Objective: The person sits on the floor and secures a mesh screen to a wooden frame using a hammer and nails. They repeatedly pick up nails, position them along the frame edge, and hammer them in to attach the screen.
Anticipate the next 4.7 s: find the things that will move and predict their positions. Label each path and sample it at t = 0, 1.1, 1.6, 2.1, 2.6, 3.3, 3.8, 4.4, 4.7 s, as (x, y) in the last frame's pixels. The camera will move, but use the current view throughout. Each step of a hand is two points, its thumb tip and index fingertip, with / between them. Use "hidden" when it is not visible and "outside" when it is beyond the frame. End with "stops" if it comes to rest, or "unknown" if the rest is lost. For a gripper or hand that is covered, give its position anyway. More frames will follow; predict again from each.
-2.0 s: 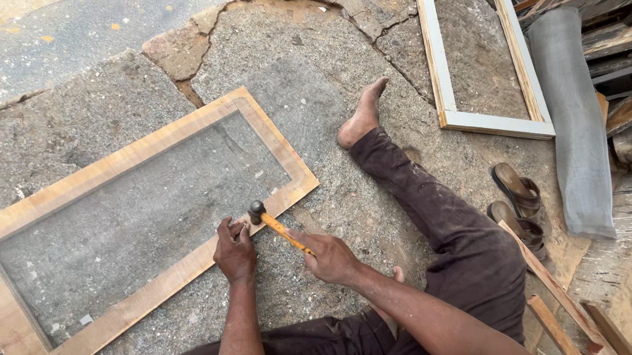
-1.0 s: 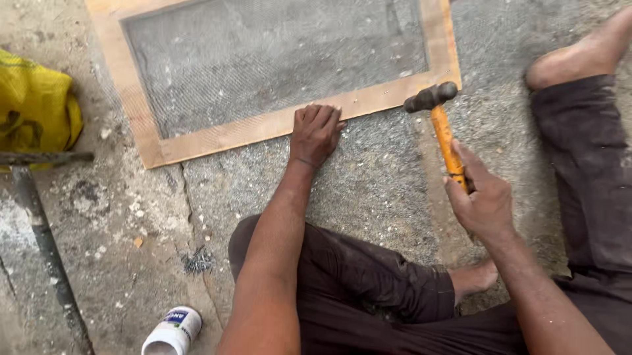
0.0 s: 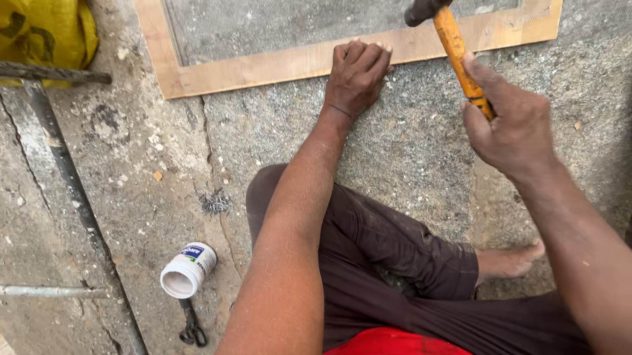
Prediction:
ball-peen hammer with orange handle: (459, 55) (472, 150) (487, 171) (502, 193) (517, 215) (479, 171) (475, 105) (427, 46) (432, 55)
left hand: (391, 77)/(389, 61) (315, 114)/(310, 103) (210, 184)/(208, 190) (196, 186)/(197, 192) (217, 184)/(216, 185) (274, 88)/(275, 78) (381, 36)/(378, 22) (375, 37)/(364, 16) (375, 45)/(370, 23)
right hand: (472, 111)/(472, 68) (473, 198)/(479, 176) unknown

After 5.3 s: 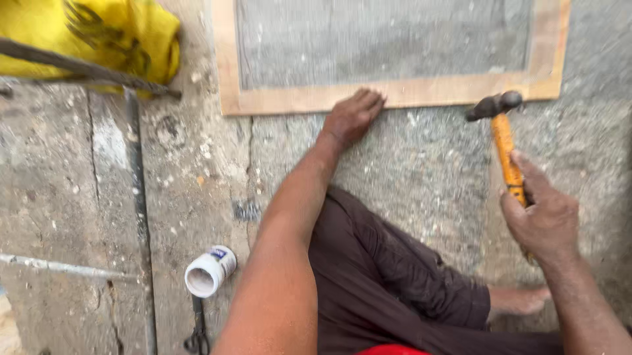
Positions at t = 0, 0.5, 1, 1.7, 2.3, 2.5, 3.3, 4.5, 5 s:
ball-peen hammer with orange handle: (509, 158) (430, 158) (463, 146) (456, 111) (435, 159) (435, 152) (488, 259) (456, 276) (466, 270)
left hand: (372, 109)/(383, 100) (368, 126)/(378, 116) (393, 122)/(400, 115) (386, 115)/(392, 109) (385, 132)/(395, 125) (383, 134)/(393, 127) (261, 199)/(258, 192) (255, 227)/(258, 218) (249, 243)/(255, 236)
right hand: (507, 193)/(521, 154) (439, 164)/(435, 128) (473, 171)/(474, 135) (470, 146)/(472, 119) (461, 174)/(451, 144) (463, 170)/(463, 142) (481, 223)/(494, 193) (456, 266)/(475, 269) unknown

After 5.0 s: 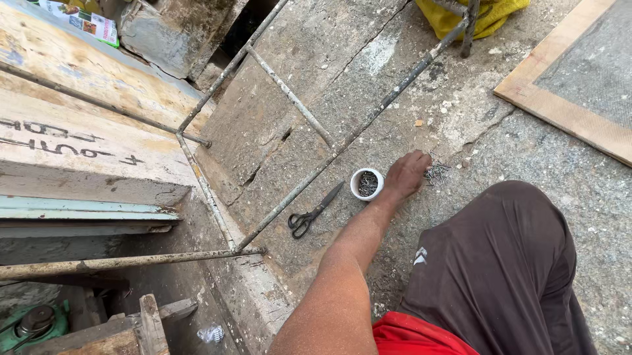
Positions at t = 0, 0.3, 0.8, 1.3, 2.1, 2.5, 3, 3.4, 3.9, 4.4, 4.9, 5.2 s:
small metal nail: hidden hidden (500, 134) outside hidden hidden hidden outside outside outside outside outside
left hand: (418, 164)/(428, 164) (422, 175)/(429, 166) (499, 138)/(504, 128) outside (593, 45)/(606, 33) (571, 24)/(574, 14) (581, 14)/outside outside outside outside outside outside

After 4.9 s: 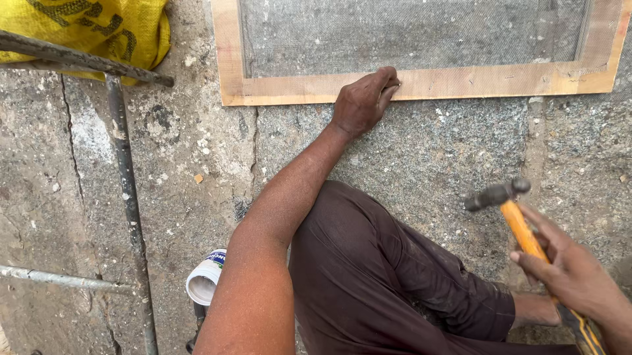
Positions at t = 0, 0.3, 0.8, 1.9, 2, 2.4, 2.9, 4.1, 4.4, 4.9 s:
ball-peen hammer with orange handle: (529, 248) (463, 140) (436, 114) (425, 130) (424, 118) (401, 128) (399, 140) (498, 285) (499, 295) (502, 313)
left hand: (398, 87)/(394, 72) (399, 91)/(393, 75) (394, 92)/(388, 77) (358, 99)/(370, 89) (357, 99)/(367, 88) (357, 100)/(365, 89) (355, 102)/(365, 93) (223, 219)/(221, 220) (218, 224)/(221, 223) (220, 218)/(223, 215)
right hand: (509, 255)/(522, 206) (456, 171)/(468, 125) (435, 150)/(449, 109) (423, 145)/(431, 105) (425, 141)/(433, 101) (427, 139)/(423, 96) (429, 150)/(427, 110) (503, 262)/(502, 260) (497, 264)/(506, 245) (500, 275)/(504, 235)

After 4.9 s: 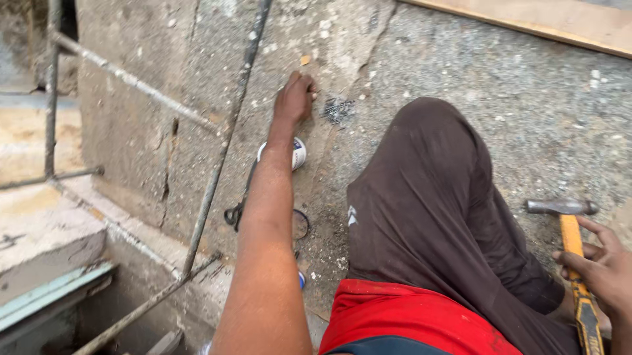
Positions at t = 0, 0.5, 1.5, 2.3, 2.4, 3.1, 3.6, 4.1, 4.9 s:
ball-peen hammer with orange handle: (576, 261) (581, 253) (579, 256) outside (613, 73) (575, 33) (575, 21) (570, 8) (553, 9)
left hand: (307, 91)/(311, 89) (322, 95)/(314, 92) outside outside outside outside outside (491, 3)/outside (486, 2)/outside
right hand: (558, 256)/(581, 222) (564, 248)/(590, 214) (563, 247)/(582, 217) (590, 161)/outside (590, 125)/outside (563, 64)/(588, 8) (568, 59)/(588, 9) (563, 51)/(578, 2) (555, 56)/(566, 6)

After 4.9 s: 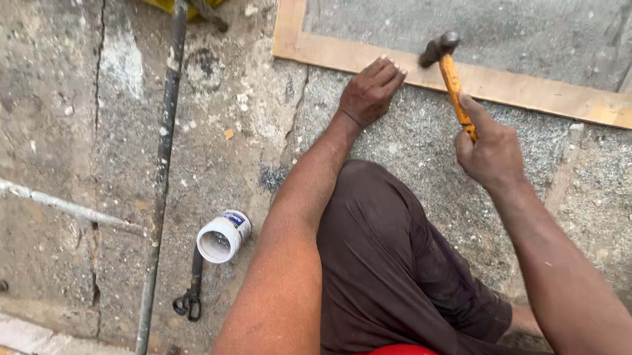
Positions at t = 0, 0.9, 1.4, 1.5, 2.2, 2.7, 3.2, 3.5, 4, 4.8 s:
ball-peen hammer with orange handle: (456, 94) (510, 243) (505, 245) (506, 245) (514, 250) (535, 223) (432, 85) (449, 82) stops
small metal nail: hidden hidden hidden hidden (405, 64) (408, 58) (395, 59) (400, 52) hidden hidden
left hand: (401, 75)/(406, 70) (267, 161)/(265, 161) (262, 162)/(269, 157) (264, 161)/(269, 155) (404, 66)/(405, 62) (407, 63)/(406, 40) (400, 62)/(392, 37) (398, 63)/(391, 39) (370, 74)/(371, 62) (366, 70)/(369, 62)
right hand: (466, 131)/(466, 92) (513, 272)/(521, 238) (507, 277)/(518, 247) (508, 278)/(517, 249) (509, 280)/(518, 254) (526, 258)/(533, 228) (444, 134)/(449, 85) (448, 136)/(456, 93) (439, 137)/(447, 95) (444, 131)/(452, 94)

